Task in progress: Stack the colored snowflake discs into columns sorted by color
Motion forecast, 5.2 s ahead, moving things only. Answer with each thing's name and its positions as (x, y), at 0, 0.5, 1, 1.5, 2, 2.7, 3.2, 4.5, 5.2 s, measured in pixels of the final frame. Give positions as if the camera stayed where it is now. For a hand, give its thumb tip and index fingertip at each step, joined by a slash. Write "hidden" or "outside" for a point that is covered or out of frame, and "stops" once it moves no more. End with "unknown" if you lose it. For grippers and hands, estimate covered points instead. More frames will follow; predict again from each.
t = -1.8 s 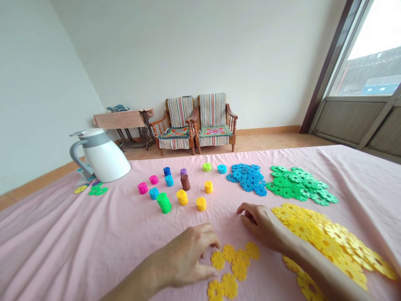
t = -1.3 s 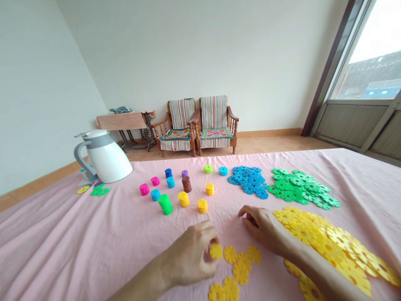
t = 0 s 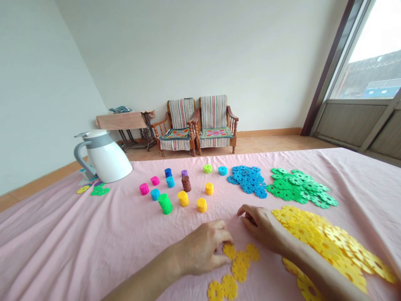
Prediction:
small yellow snowflake disc: (229, 250) (203, 204) (201, 202) (201, 201) (201, 201) hidden hidden hidden hidden
small yellow snowflake disc: (215, 291) (215, 291) (215, 291) (215, 291) (215, 274) (200, 201) (201, 200) hidden hidden
small yellow snowflake disc: (229, 287) (229, 287) (229, 287) (229, 287) (229, 287) (229, 287) (229, 287) (201, 206) (201, 201)
left hand: (228, 263)/(236, 253) (202, 211)/(207, 206) (200, 205)/(204, 199) outside/(219, 289) (207, 281)/(216, 277) (196, 205)/(201, 201) (213, 240)/(216, 236) (199, 214)/(204, 209) (203, 207)/(210, 204)

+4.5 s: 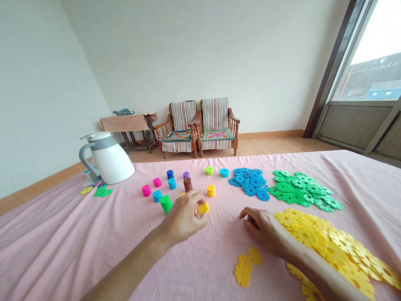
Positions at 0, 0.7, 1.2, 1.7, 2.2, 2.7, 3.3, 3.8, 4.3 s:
small yellow snowflake disc: (242, 275) (242, 275) (243, 273) (230, 253) (202, 202) (202, 202) (203, 202) (203, 202) hidden
small yellow snowflake disc: (246, 263) (246, 263) (246, 263) (246, 263) (246, 263) (246, 263) (247, 267) (222, 227) (202, 201)
left hand: (201, 216)/(206, 211) (205, 209)/(212, 206) (247, 294)/(240, 274) (227, 261)/(230, 251) (201, 206)/(205, 199) (202, 204)/(207, 197) (253, 284)/(251, 273) (223, 233)/(226, 230) (201, 204)/(208, 198)

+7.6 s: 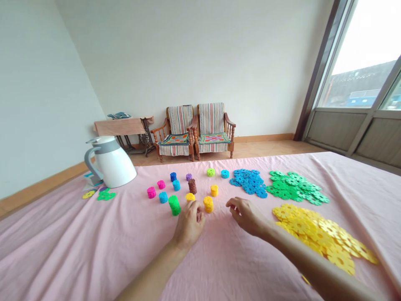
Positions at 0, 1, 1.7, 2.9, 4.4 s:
left hand: (198, 214)/(202, 215) (201, 213)/(208, 209) (199, 214)/(207, 214) (198, 214)/(205, 215) (209, 234)/(216, 241)
right hand: (235, 209)/(227, 208) (219, 206)/(211, 200) (220, 208)/(214, 207) (221, 211)/(216, 215) (249, 219)/(240, 215)

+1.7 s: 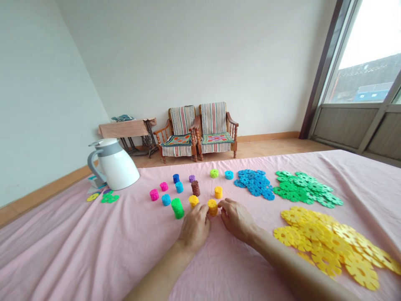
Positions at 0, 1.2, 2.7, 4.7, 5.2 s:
left hand: (203, 218)/(211, 217) (202, 218)/(210, 218) (215, 239)/(222, 247) unknown
right hand: (225, 211)/(218, 210) (226, 214)/(221, 218) (256, 223)/(246, 219) (295, 205)/(290, 201) (354, 182)/(345, 185)

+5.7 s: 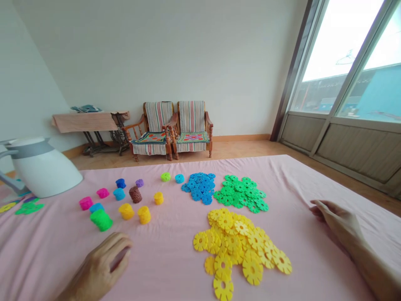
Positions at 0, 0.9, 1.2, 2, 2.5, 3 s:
pile of large yellow discs: (237, 247) (237, 247) (234, 252) (237, 250) (238, 249) (240, 258)
left hand: (128, 252)/(132, 248) (186, 256)/(188, 240) (209, 259)/(205, 246) (212, 262)/(204, 247) (209, 264)/(207, 239) (225, 293)/(214, 232)
right hand: (316, 201)/(313, 204) (212, 227)/(209, 216) (215, 228)/(211, 222) (224, 226)/(220, 215) (227, 222)/(225, 221) (219, 245)/(213, 233)

